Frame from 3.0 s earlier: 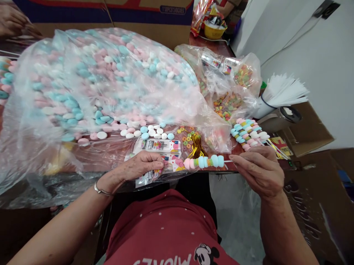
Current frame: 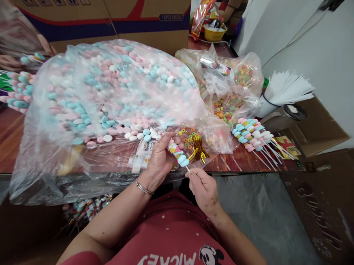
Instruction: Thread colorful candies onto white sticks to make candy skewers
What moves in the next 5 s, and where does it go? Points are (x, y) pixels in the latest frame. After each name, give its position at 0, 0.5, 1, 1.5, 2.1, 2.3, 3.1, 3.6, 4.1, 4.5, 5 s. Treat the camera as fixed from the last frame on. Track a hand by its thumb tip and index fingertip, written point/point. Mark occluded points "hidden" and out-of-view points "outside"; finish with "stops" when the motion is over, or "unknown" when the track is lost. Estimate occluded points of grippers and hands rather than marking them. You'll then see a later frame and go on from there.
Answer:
pink and blue candy skewer: (178, 153) (174, 154) (174, 156) (176, 151) (171, 154) (171, 149) (167, 144) (172, 159) (167, 165) (163, 170) (158, 177)
clear printed candy wrapper: (169, 144) (164, 145) (165, 147) (175, 149) (168, 150) (170, 147) (167, 142) (171, 158) (166, 165) (162, 171) (157, 179)
left hand: (173, 131)/(175, 135) (157, 130)/(163, 132) (167, 129)/(167, 135) (186, 148)/(186, 149) (172, 131)/(169, 137) (182, 140)/(179, 144) (185, 153)/(188, 166) (194, 202)/(198, 202) (180, 183)/(186, 181) (178, 186)/(178, 188) (168, 162)/(165, 166)
right hand: (190, 173)/(185, 179) (191, 175)/(186, 180) (190, 175)/(185, 179) (184, 169)/(183, 178) (185, 174)/(182, 182) (183, 171)/(183, 181) (189, 168)/(184, 165) (186, 168)/(184, 172) (182, 182)/(182, 186) (184, 183)/(189, 194) (189, 155)/(191, 158)

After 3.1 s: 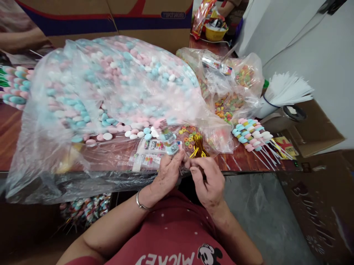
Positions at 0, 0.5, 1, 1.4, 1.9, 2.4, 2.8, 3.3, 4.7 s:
pink and blue candy skewer: (169, 143) (173, 158) (169, 164) (164, 169) (159, 176) (174, 171) (177, 170) (178, 169) (172, 139)
clear printed candy wrapper: (169, 141) (172, 157) (167, 164) (163, 170) (158, 177) (172, 173) (176, 172) (177, 172) (172, 137)
gold twist tie: hidden hidden hidden hidden hidden (188, 158) (185, 154) (185, 153) (171, 160)
left hand: (187, 152)/(189, 165) (196, 200)/(199, 201) (182, 182)/(187, 180) (179, 185)/(180, 187) (169, 161)/(166, 165) (183, 156)/(180, 160) (186, 154)/(180, 155) (187, 153)/(184, 155) (140, 141)/(174, 150)
right hand: (191, 167)/(186, 164) (187, 167)/(185, 171) (184, 181)/(183, 185) (185, 182)/(190, 193) (190, 154)/(191, 157) (190, 148)/(187, 151) (186, 154)/(187, 160) (188, 154)/(186, 159) (176, 159)/(176, 166)

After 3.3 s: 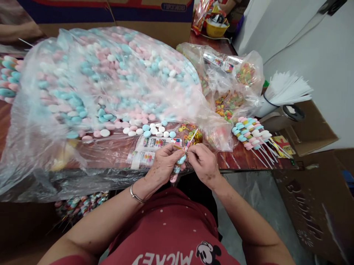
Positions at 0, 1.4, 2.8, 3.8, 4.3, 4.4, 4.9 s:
pink and blue candy skewer: (178, 167) (173, 137) hidden hidden hidden hidden hidden
clear printed candy wrapper: (177, 169) (173, 134) hidden hidden hidden hidden hidden
clear printed candy wrapper: (144, 159) hidden (157, 160) (164, 161) (169, 167) (168, 167) (166, 165)
gold twist tie: (186, 151) (172, 157) hidden hidden hidden hidden hidden
left hand: (188, 150)/(184, 153) (141, 138)/(176, 147) (76, 158)/(73, 150) (172, 157)/(170, 163) (175, 161)/(172, 167) (173, 162)/(172, 165) (169, 162)/(170, 165)
right hand: (189, 152)/(186, 156) (178, 156)/(177, 163) (171, 143)/(173, 143) (182, 153)/(180, 159) (220, 148)/(213, 146) (251, 142)/(244, 138) (273, 144)/(268, 148)

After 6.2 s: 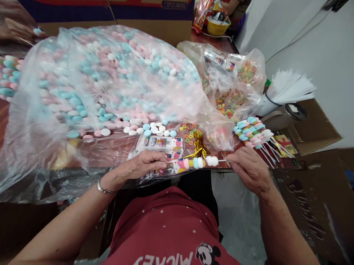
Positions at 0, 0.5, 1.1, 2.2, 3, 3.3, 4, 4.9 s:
pink, blue and white candy skewer: (197, 163) (191, 163) (186, 166) (170, 155) (167, 152) stops
clear printed candy wrapper: (160, 169) (160, 167) (155, 172) (137, 146) (151, 140) (157, 138) (157, 138) (159, 135)
left hand: (167, 165)/(165, 171) (167, 164)/(166, 169) (177, 177)/(181, 172) (134, 135)/(139, 129) (158, 125)/(159, 131) (168, 133)/(168, 137) (159, 116)/(158, 122) (168, 128)/(167, 131)
right hand: (230, 161)/(224, 162) (224, 163)/(220, 165) (216, 162)/(213, 166) (195, 168)/(190, 171) (183, 171)/(181, 179) (179, 171)/(177, 177) (180, 173)/(177, 178) (173, 174)/(173, 183)

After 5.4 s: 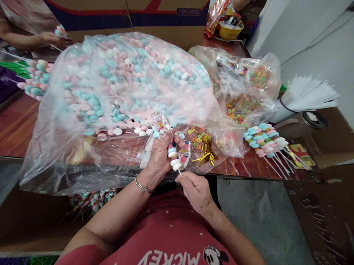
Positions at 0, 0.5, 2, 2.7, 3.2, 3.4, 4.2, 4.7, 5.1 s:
pink, blue and white candy skewer: (173, 153) (173, 149) (172, 150) (171, 155) (169, 161) (172, 161) (170, 154) (175, 157) (178, 152)
clear printed candy wrapper: (166, 135) (168, 136) (163, 134) (163, 140) (162, 143) (167, 147) (169, 152) (175, 155) (177, 150)
left hand: (173, 128)/(175, 133) (179, 137)/(180, 138) (179, 129)/(176, 128) (174, 125)/(169, 132) (179, 143)/(174, 145) (186, 156)/(181, 156) (189, 167)/(184, 161) (195, 166)/(187, 177) (196, 170)/(196, 178)
right hand: (180, 178)/(176, 186) (180, 173)/(179, 182) (181, 174)/(179, 183) (181, 177)/(179, 187) (181, 184)/(179, 195) (180, 184)/(177, 190) (177, 186)/(178, 195) (186, 192)/(181, 196) (186, 187)/(180, 183)

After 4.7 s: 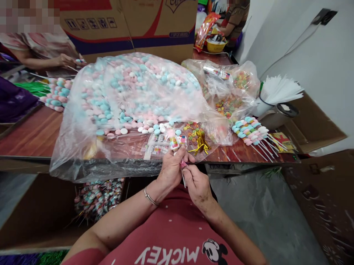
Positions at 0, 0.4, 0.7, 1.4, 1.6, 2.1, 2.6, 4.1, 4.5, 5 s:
pink, blue and white candy skewer: (174, 142) (175, 139) (176, 136) (167, 170) (164, 182) (165, 169) (166, 158) (175, 164) (170, 177) (166, 155)
clear printed candy wrapper: (173, 141) (175, 137) (175, 134) (165, 170) (162, 182) (164, 170) (165, 160) (174, 166) (168, 177) (165, 156)
gold twist tie: hidden hidden hidden hidden hidden hidden (193, 151) (186, 150) (192, 146) (201, 142)
left hand: (188, 145)/(184, 157) (190, 149)/(191, 158) (189, 156)/(193, 164) (184, 168)/(189, 166) (188, 177)/(186, 181) (184, 173)/(184, 174) (174, 149)/(172, 154) (192, 152)/(187, 151) (186, 184)/(189, 182) (190, 153)/(195, 154)
right hand: (184, 171)/(181, 176) (184, 167)/(179, 167) (187, 169)/(184, 176) (184, 169)/(183, 172) (180, 176)/(181, 178) (188, 174)/(191, 181) (194, 147)/(194, 150) (189, 154)/(188, 154) (188, 178)/(187, 178) (196, 147)/(193, 152)

